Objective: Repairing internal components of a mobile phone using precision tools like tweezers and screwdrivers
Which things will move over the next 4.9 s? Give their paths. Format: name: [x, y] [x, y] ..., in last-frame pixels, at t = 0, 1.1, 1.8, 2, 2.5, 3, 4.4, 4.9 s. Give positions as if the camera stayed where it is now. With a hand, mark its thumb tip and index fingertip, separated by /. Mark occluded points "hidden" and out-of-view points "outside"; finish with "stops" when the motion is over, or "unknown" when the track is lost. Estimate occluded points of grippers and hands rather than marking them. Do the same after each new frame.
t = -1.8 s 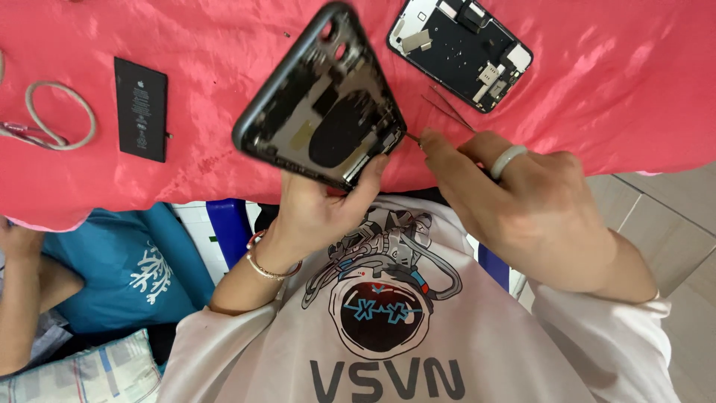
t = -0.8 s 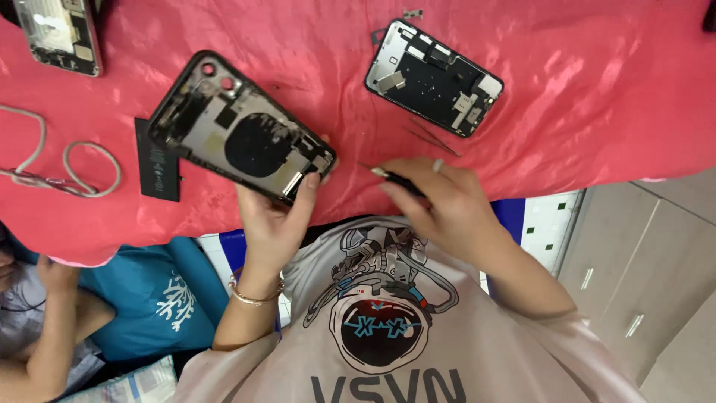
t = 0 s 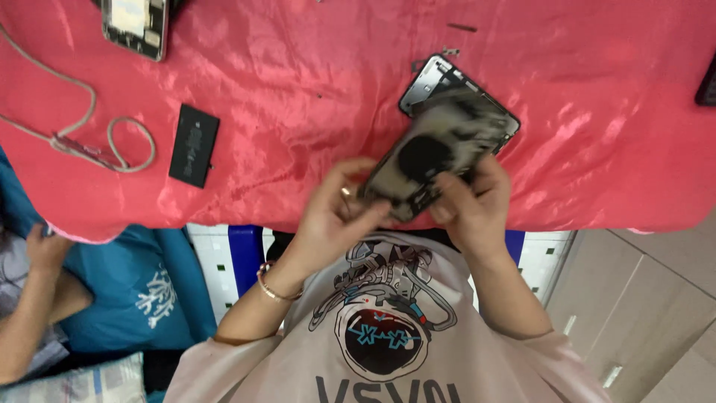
open phone back housing with black charging coil: [434, 154] [429, 175] [409, 179] [409, 197] [338, 193] [139, 95] [276, 59] [276, 62]
black precision screwdriver: hidden hidden [513, 190] [507, 201] [515, 216] [647, 106] [602, 52] [596, 53]
left hand: [391, 207]/[377, 158] [352, 155]/[358, 139] [336, 164]/[346, 151] [340, 192]/[348, 177] [273, 195]/[278, 182] [75, 152]/[94, 149] [217, 96]/[222, 86] [229, 109]/[222, 90]
right hand: [438, 174]/[447, 170] [452, 189]/[457, 201] [484, 177]/[484, 170] [484, 188]/[481, 183] [496, 194]/[494, 182] [634, 106]/[635, 94] [580, 69]/[597, 46] [577, 71]/[593, 50]

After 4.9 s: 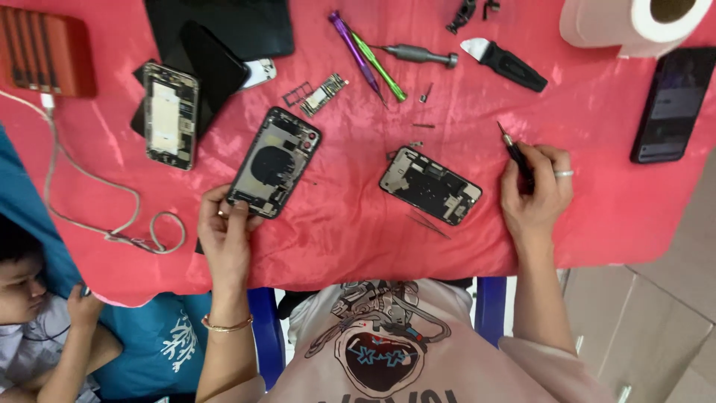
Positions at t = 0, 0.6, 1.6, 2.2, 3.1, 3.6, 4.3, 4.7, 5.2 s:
open phone back housing with black charging coil: [274, 163] [280, 164] [272, 167] [270, 170] [325, 178] [327, 178] [328, 177] [337, 173] [339, 168]
detached phone screen assembly: [431, 186] [431, 186] [422, 181] [443, 177] [456, 166] stops
metal tweezers: [428, 224] [428, 224] [428, 224] [428, 224] [410, 219] [421, 225] stops
left hand: [238, 205]/[233, 191] [247, 207]/[241, 197] [253, 216]/[244, 205] [253, 219]/[243, 211] [310, 232]/[301, 219] [311, 232]/[309, 216] [311, 227]/[309, 213] [330, 225]/[327, 213] [332, 218]/[328, 209]
right hand: [512, 160]/[520, 147] [514, 161]/[518, 146] [426, 211]/[449, 171] [438, 202]/[471, 160] [413, 211]/[413, 213] [442, 194]/[443, 193] [463, 209]/[464, 205] [432, 229]/[429, 224] [433, 230]/[434, 225]

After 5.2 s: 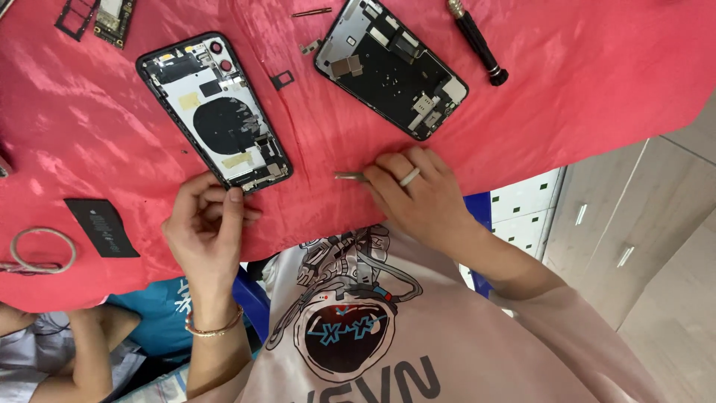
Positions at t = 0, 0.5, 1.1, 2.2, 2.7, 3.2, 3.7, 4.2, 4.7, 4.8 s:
metal tweezers: [360, 177] [416, 147] [444, 111] [414, 99] [411, 104] [326, 169] [268, 191] [250, 193] [243, 190] [244, 189]
left hand: [233, 191]/[225, 178] [226, 188]/[212, 167] [222, 184]/[212, 166] [219, 185]/[213, 172] [219, 186]/[212, 171] [213, 201]/[207, 178] [215, 224]/[218, 206] [207, 222]/[210, 201] [217, 221]/[209, 199] [221, 219]/[210, 198]
right hand: [371, 176]/[369, 170] [411, 152]/[408, 132] [448, 112]/[449, 106] [418, 96]/[424, 90] [416, 102]/[422, 97] [318, 176]/[322, 169] [254, 196]/[245, 194] [231, 198]/[225, 199] [221, 196]/[222, 196] [222, 195]/[226, 195]

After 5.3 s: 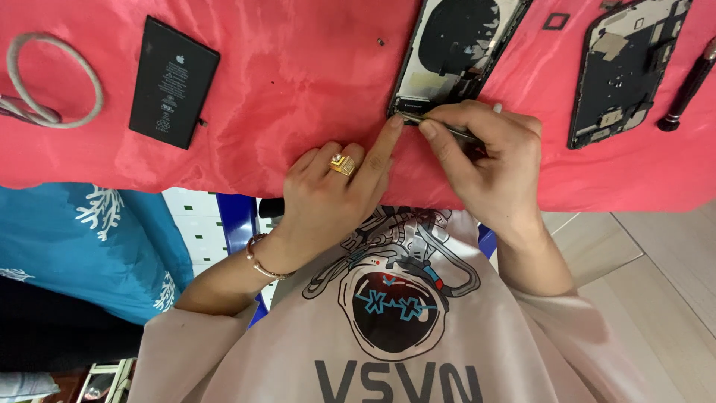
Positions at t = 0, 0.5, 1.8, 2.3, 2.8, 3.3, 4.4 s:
metal tweezers: [440, 125] [438, 125] [428, 107] [420, 106] [419, 106] [426, 105] [436, 127]
left hand: [385, 151]/[398, 120] [377, 150]/[395, 118] [368, 148]/[395, 116] stops
right hand: [424, 122]/[427, 123] [423, 121]/[424, 123] [428, 111]/[434, 99] [425, 101]/[429, 101] [426, 100]/[430, 101] [431, 107]/[439, 96] [426, 128]/[433, 116]

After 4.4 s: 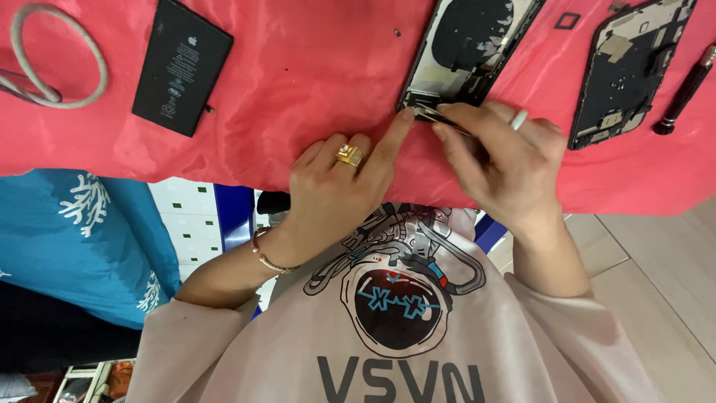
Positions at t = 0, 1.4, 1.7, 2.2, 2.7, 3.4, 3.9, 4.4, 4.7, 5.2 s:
metal tweezers: [447, 121] [419, 112] [419, 112] [417, 113] [432, 117] [439, 119] [438, 119] stops

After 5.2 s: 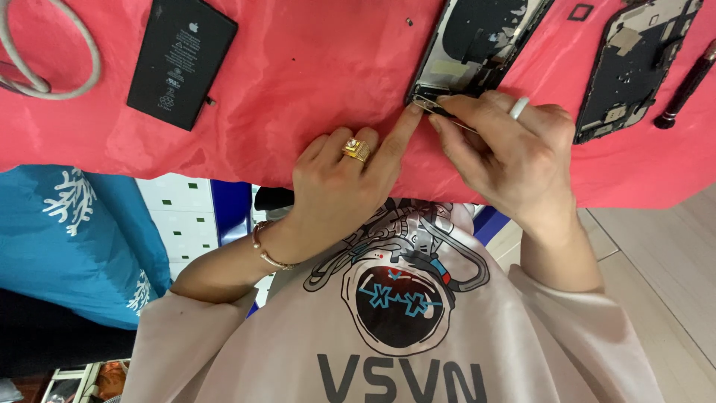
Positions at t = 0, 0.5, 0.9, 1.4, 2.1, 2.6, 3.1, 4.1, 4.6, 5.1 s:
metal tweezers: [449, 116] [450, 116] [450, 116] [451, 116] [456, 115] [456, 114] [456, 114] [451, 113] [449, 110] [455, 100]
left hand: [389, 137]/[414, 108] [388, 135]/[414, 107] [391, 136]/[415, 107] [386, 138]/[414, 108] [388, 135]/[414, 108] [388, 136]/[415, 108] [384, 136]/[413, 106] [359, 136]/[406, 108] [368, 125]/[411, 98] [372, 118]/[414, 94]
right hand: [438, 114]/[445, 105] [437, 115]/[445, 103] [438, 114]/[442, 102] [438, 114]/[440, 104] [437, 111]/[445, 103] [438, 112]/[444, 104] [435, 114]/[443, 103] [431, 115]/[436, 103] [436, 112]/[444, 96] [439, 103]/[442, 87]

